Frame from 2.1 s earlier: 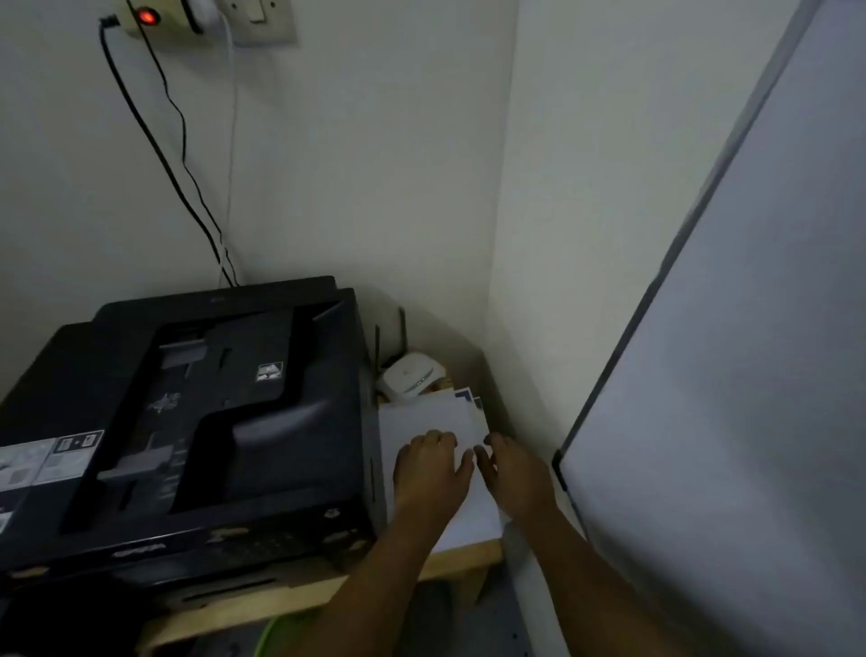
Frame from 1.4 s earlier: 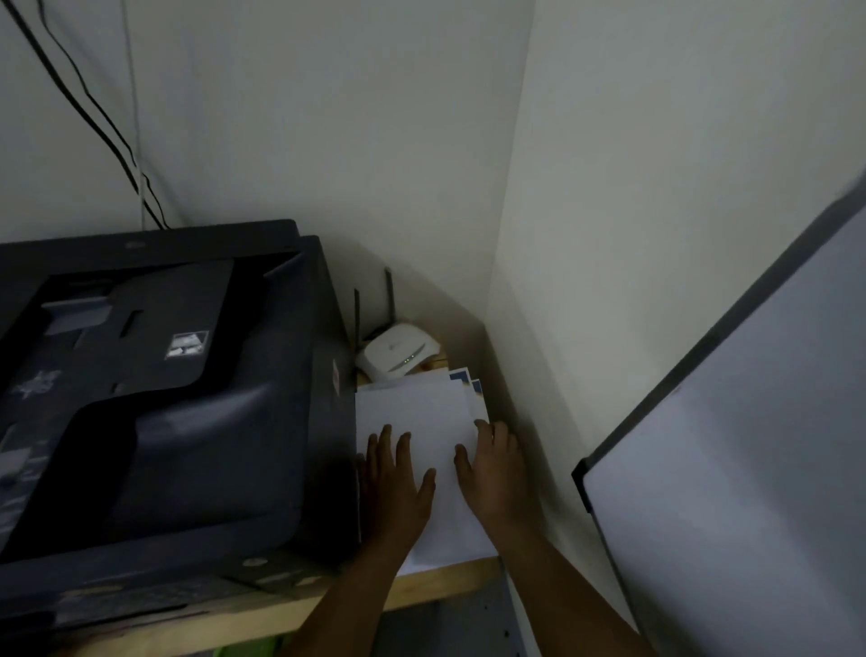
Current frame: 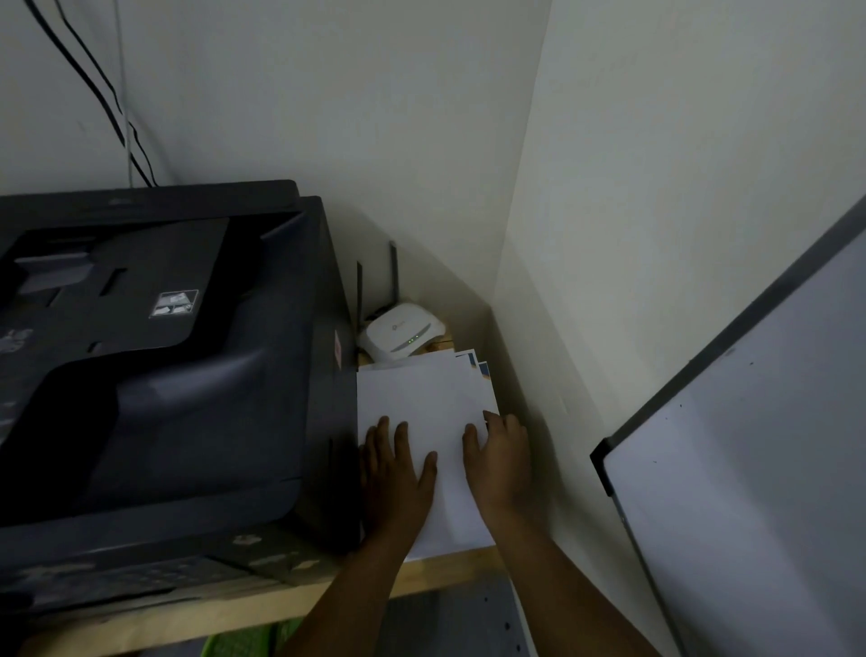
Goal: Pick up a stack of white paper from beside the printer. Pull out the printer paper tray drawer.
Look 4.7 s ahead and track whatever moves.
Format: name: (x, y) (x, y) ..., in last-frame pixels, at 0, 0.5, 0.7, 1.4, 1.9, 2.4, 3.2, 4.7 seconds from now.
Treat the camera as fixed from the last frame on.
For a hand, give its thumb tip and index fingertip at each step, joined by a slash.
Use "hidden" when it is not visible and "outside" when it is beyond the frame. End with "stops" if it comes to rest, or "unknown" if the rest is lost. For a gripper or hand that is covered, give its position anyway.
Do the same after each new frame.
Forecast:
stack of white paper: (436, 442) (424, 450) (418, 454) (390, 430) hidden hidden hidden hidden
left hand: (433, 454)/(402, 425) (433, 455)/(402, 426) (434, 455)/(402, 425) (434, 439)/(403, 418) (452, 356)/(411, 336) (303, 133)/(217, 166) outside outside
right hand: (470, 423)/(483, 417) (470, 419)/(477, 412) (464, 417)/(471, 410) (466, 406)/(462, 393) (518, 339)/(509, 329) (579, 122)/(580, 95) outside outside

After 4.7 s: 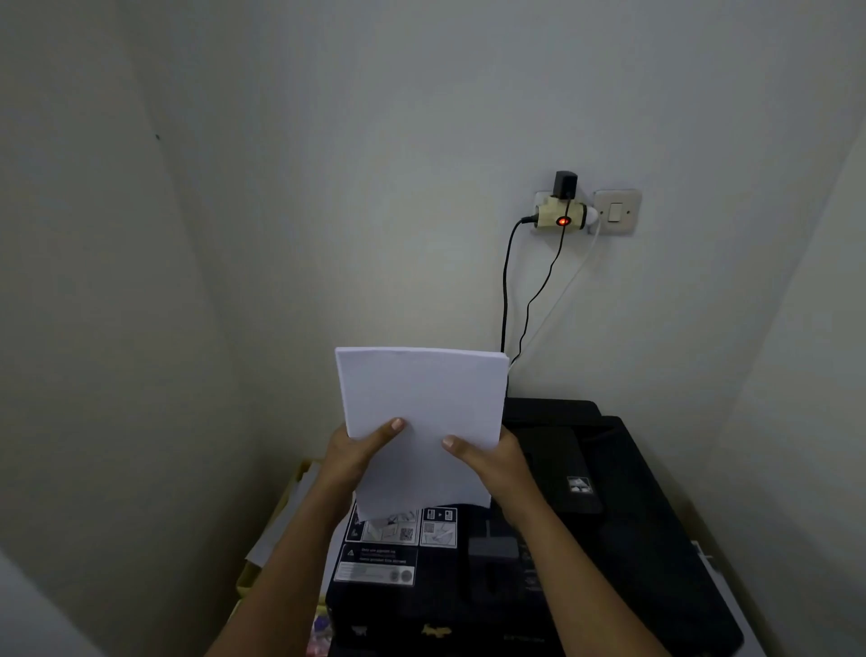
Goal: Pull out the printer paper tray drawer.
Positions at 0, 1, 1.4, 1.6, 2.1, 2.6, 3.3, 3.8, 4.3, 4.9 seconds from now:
stack of white paper: (422, 423) (442, 414) (428, 426) (429, 428) (435, 430) (469, 487) outside outside outside outside
left hand: (403, 422)/(391, 413) (425, 425)/(414, 414) (415, 438)/(398, 428) (415, 440)/(401, 432) (418, 438)/(408, 433) (449, 478)/(428, 462) outside/(437, 649) outside outside outside
right hand: (447, 440)/(459, 419) (470, 425)/(476, 409) (459, 439)/(463, 420) (458, 446)/(464, 426) (462, 459)/(467, 444) (509, 486)/(506, 464) outside/(545, 648) outside outside outside

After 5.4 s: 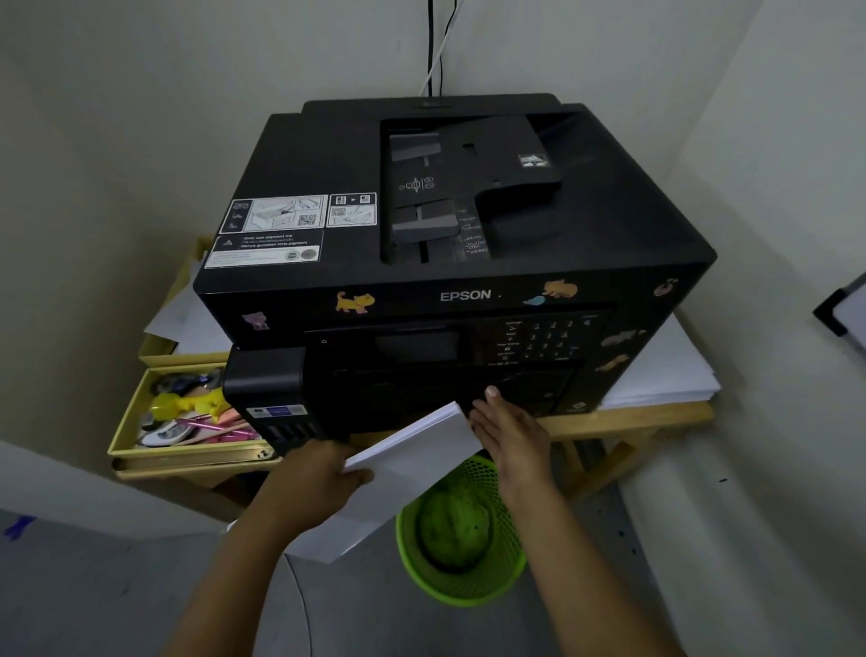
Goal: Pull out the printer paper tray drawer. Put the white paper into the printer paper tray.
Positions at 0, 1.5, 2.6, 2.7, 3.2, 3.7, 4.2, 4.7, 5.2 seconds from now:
stack of white paper: (386, 477) (388, 475) (377, 513) (379, 519) (409, 498) (407, 487) (414, 485) (404, 546) (411, 582)
black printer paper tray: (449, 398) (448, 402) (458, 425) (460, 430) (466, 426) (492, 428) (493, 424) (474, 465) (476, 491)
left hand: (370, 467)/(362, 458) (365, 469)/(354, 450) (353, 507)/(348, 475) (356, 507)/(352, 473) (389, 496)/(398, 440) (389, 483)/(387, 410) (395, 473)/(386, 440) (396, 528)/(386, 492) (396, 565)/(390, 520)
right hand: (489, 393)/(488, 398) (484, 391)/(473, 408) (485, 428)/(480, 446) (489, 434)/(483, 459) (501, 459)/(522, 427) (486, 455)/(502, 418) (485, 458)/(503, 431) (496, 513)/(514, 485) (503, 550)/(520, 516)

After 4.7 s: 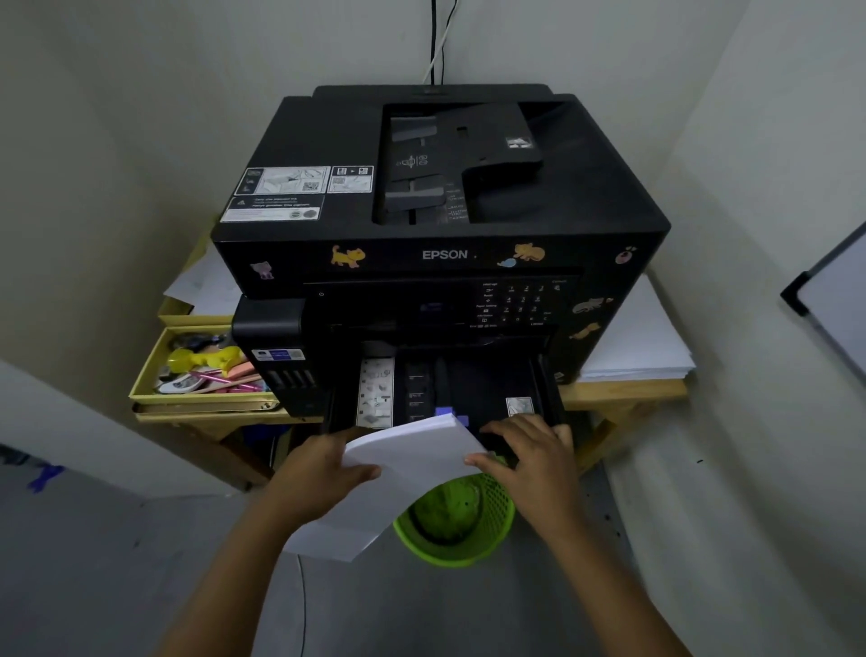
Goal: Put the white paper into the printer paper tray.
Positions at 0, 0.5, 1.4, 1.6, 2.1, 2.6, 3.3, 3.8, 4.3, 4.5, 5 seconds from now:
stack of white paper: (386, 481) (389, 510) (369, 499) (370, 479) (374, 471) (377, 476) (381, 484) (382, 484) (386, 486) (385, 485) (404, 467)
black printer paper tray: (447, 404) (448, 431) (492, 417) stops
left hand: (378, 464)/(372, 435) (377, 494)/(374, 458) (342, 499)/(337, 478) (349, 480)/(338, 458) (348, 472)/(332, 451) (355, 474)/(337, 458) (358, 476)/(339, 464) (359, 474)/(341, 466) (353, 465)/(338, 469) (333, 458)/(336, 468) (318, 453)/(321, 468)
right hand: (469, 457)/(488, 435) (472, 485)/(491, 461) (485, 465)/(493, 449) (475, 461)/(479, 445) (456, 452)/(460, 438) (438, 454)/(450, 429) (438, 449)/(446, 428) (439, 447)/(440, 431) (435, 452)/(442, 437) (436, 451)/(444, 441) (464, 434)/(463, 422)

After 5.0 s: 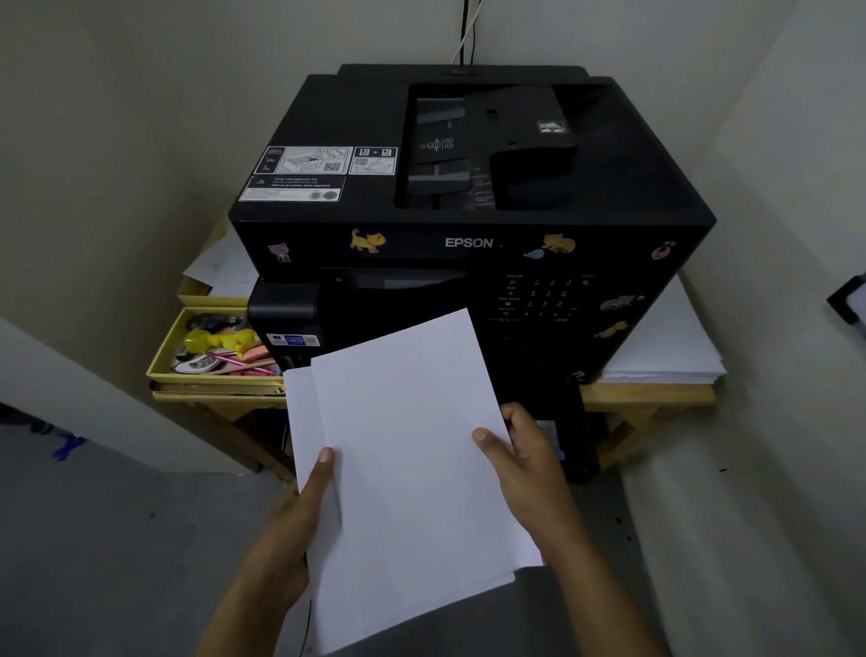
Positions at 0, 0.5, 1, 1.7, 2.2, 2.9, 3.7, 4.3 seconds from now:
stack of white paper: (417, 461) (435, 487) (454, 494) (469, 462) (476, 451) (464, 440) (465, 430) (469, 424)
stack of white paper: (314, 467) (322, 515) (340, 522) (363, 519) (370, 551) (401, 552) (419, 536) (415, 522)
left hand: (330, 442)/(332, 457) (359, 475)/(351, 469) (379, 472)/(371, 469) (395, 463)/(382, 456) (387, 482)/(378, 470) (391, 453)/(377, 460) (399, 446)/(387, 452) (396, 455)/(385, 453)
right hand: (480, 431)/(479, 418) (496, 447)/(493, 424) (513, 486)/(504, 460) (521, 448)/(514, 440) (524, 442)/(517, 432) (513, 435)/(508, 429) (525, 440)/(519, 424) (526, 435)/(521, 418)

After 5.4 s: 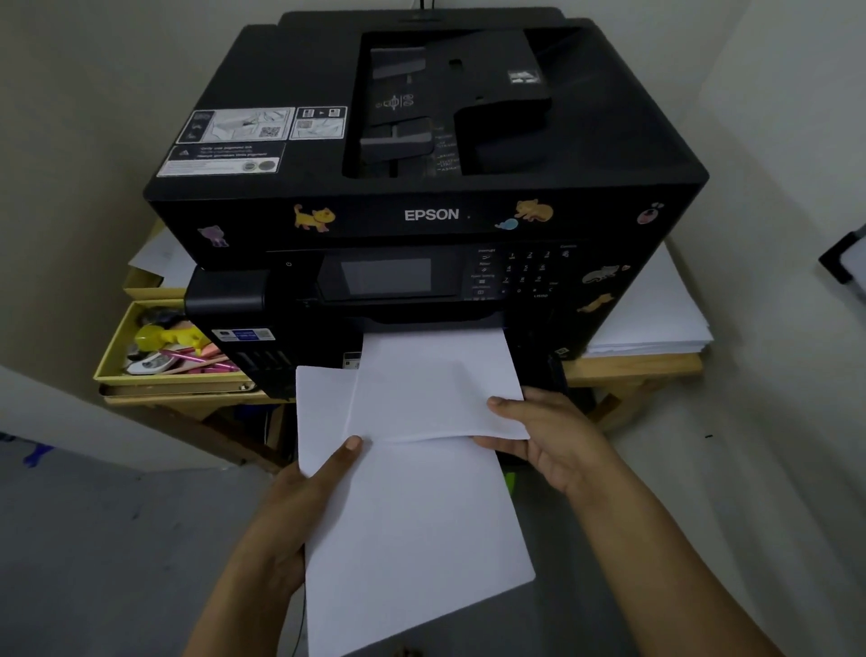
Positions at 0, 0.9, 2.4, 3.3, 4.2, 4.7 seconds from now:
stack of white paper: (403, 501) (403, 495) (346, 506) (341, 500) (260, 526) (238, 539)
left hand: (366, 437)/(357, 446) (350, 425)/(351, 434) (325, 447)/(323, 445) (311, 444)/(310, 433) (229, 476)/(237, 474) (208, 484)/(210, 495)
right hand: (488, 404)/(481, 389) (486, 398)/(478, 383) (484, 394)/(481, 384) (482, 385)/(479, 374) (486, 393)/(514, 380) (487, 404)/(508, 367)

